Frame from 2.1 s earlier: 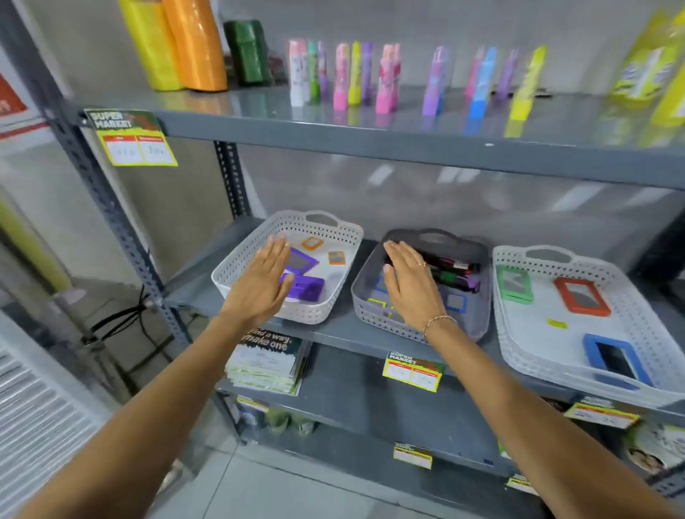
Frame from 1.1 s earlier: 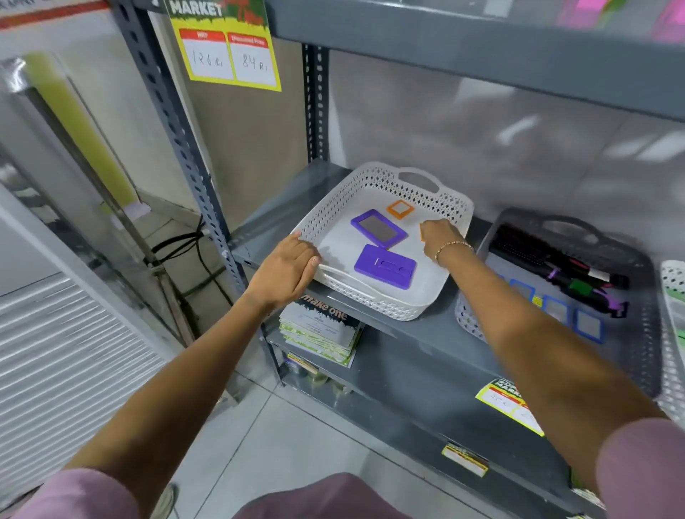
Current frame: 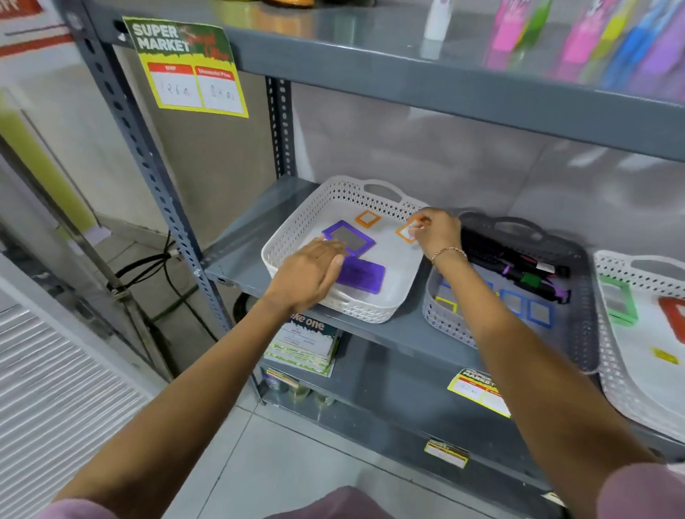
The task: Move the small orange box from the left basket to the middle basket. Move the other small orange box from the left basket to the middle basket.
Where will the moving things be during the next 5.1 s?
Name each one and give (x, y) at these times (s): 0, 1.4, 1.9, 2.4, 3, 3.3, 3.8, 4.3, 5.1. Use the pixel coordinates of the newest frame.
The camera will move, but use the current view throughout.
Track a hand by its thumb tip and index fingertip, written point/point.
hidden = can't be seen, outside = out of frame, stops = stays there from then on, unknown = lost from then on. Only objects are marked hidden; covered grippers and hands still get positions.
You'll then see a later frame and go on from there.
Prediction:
small orange box: (408, 232) (656, 371) (549, 323) (542, 345) (539, 349) stops
left hand: (338, 256)/(343, 251) (594, 367)/(565, 354) (535, 331)/(508, 326) (473, 316)/(462, 306) (475, 317)/(464, 307) (451, 299)/(445, 287) (307, 251)/(307, 242) (296, 250)/(299, 248) (305, 250)/(312, 250)
right hand: (418, 232)/(410, 222) (676, 374)/(674, 372) (572, 327)/(560, 312) (566, 343)/(555, 334) (558, 338)/(550, 333) (547, 294)/(537, 292) (408, 225)/(406, 228) (373, 219)/(384, 222) (379, 218)/(386, 206)

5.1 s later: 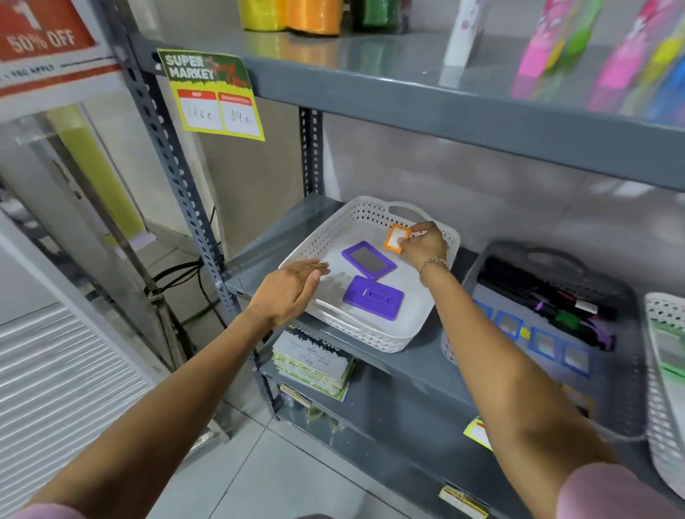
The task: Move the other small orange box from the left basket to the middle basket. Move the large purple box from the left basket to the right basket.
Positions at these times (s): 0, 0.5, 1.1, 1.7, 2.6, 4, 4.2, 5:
small orange box: (397, 239) (557, 288) (568, 380) (567, 382) (553, 390) (539, 385) stops
large purple box: (374, 297) (374, 297) (374, 297) (374, 297) (374, 297) (366, 295) (366, 295) (367, 282)
left hand: (318, 271)/(328, 271) (480, 318)/(479, 306) (500, 357)/(493, 342) (494, 355)/(489, 342) (494, 355)/(491, 343) (308, 276)/(310, 276) (306, 274)/(307, 283) (301, 282)/(305, 289)
right hand: (400, 242)/(408, 230) (555, 290)/(571, 279) (572, 374)/(571, 363) (563, 372)/(561, 367) (555, 381)/(552, 378) (362, 313)/(379, 290) (363, 319)/(381, 280) (380, 293)/(382, 286)

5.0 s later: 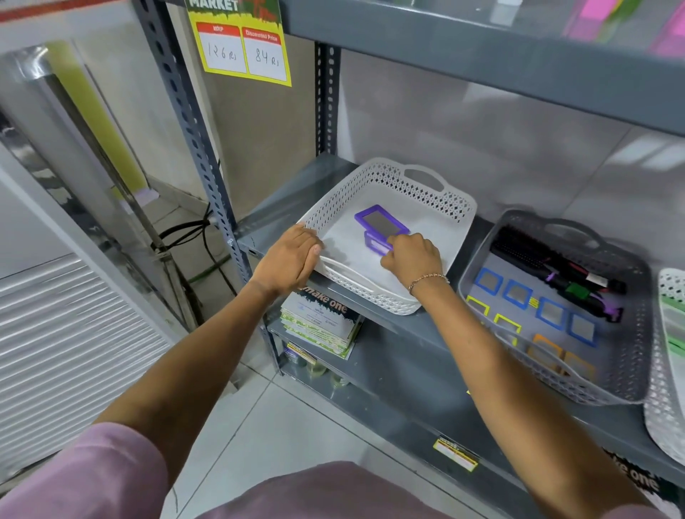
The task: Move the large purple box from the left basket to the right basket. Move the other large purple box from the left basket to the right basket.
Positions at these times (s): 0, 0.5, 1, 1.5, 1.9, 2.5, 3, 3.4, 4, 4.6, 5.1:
large purple box: (382, 245) (551, 242) outside outside outside outside outside outside outside hidden hidden
large purple box: (381, 223) (381, 223) (381, 223) (381, 223) (381, 223) (381, 223) (377, 222) (378, 228) (669, 280) outside outside
left hand: (317, 243)/(319, 250) (474, 265)/(477, 261) (660, 396)/(634, 388) (643, 404)/(619, 399) (644, 403)/(614, 387) (379, 244)/(368, 245) (315, 242)/(313, 246) (318, 234)/(321, 239) (503, 313)/(500, 306) (514, 327)/(504, 323) (515, 330)/(501, 326)
right hand: (394, 257)/(396, 250) (562, 254)/(553, 242) outside outside outside (507, 225)/(497, 234) (376, 227)/(395, 220) (382, 224)/(390, 224) (679, 281)/outside outside outside

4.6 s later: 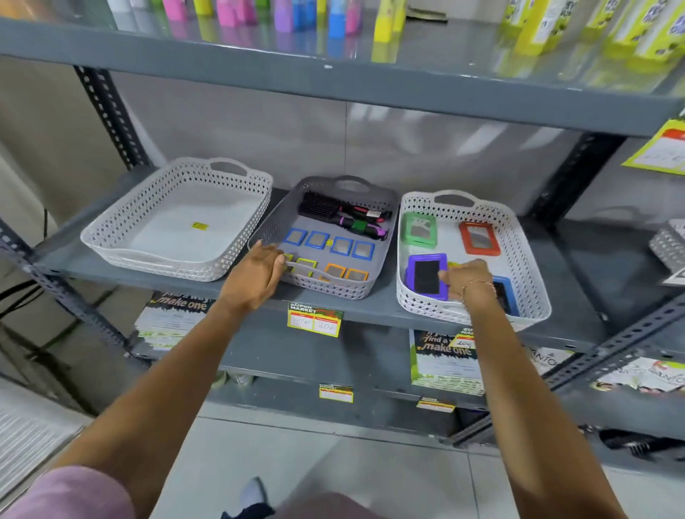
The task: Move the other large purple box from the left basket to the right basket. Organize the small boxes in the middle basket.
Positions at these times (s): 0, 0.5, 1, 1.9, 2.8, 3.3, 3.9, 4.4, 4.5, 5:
left hand: (280, 256)/(286, 259) (280, 257)/(284, 261) (279, 256)/(282, 261) (272, 256)/(277, 256) (272, 256)/(275, 261) (270, 258)/(276, 259) (269, 256)/(274, 265) (268, 248)/(275, 254) (266, 241)/(274, 227) (255, 234)/(258, 229)
right hand: (441, 272)/(455, 272) (435, 289)/(446, 284) (441, 253)/(436, 258) (356, 275)/(359, 270) (335, 269)/(337, 266) (382, 234)/(373, 236) (367, 244)/(366, 244) (380, 226)/(378, 218) (377, 233)/(391, 220) (368, 264)/(391, 256)

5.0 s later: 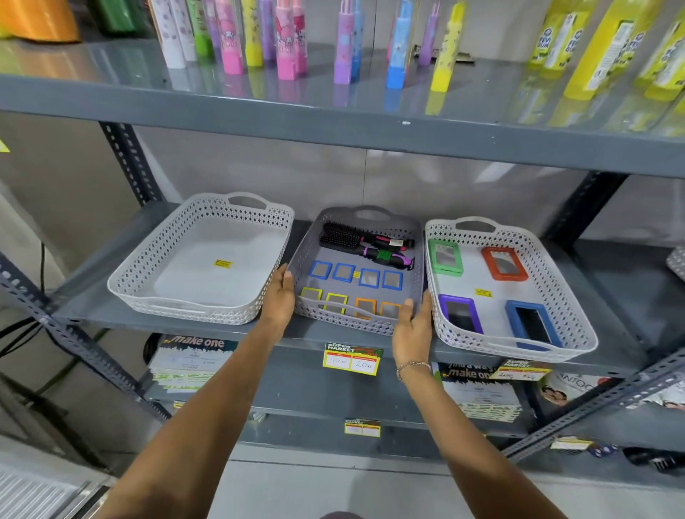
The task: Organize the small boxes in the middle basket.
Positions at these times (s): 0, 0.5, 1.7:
left hand: (287, 272)/(287, 266) (293, 285)/(289, 273) (367, 269)/(355, 244)
right hand: (408, 300)/(428, 289) (421, 301)/(429, 292) (491, 300)/(480, 305)

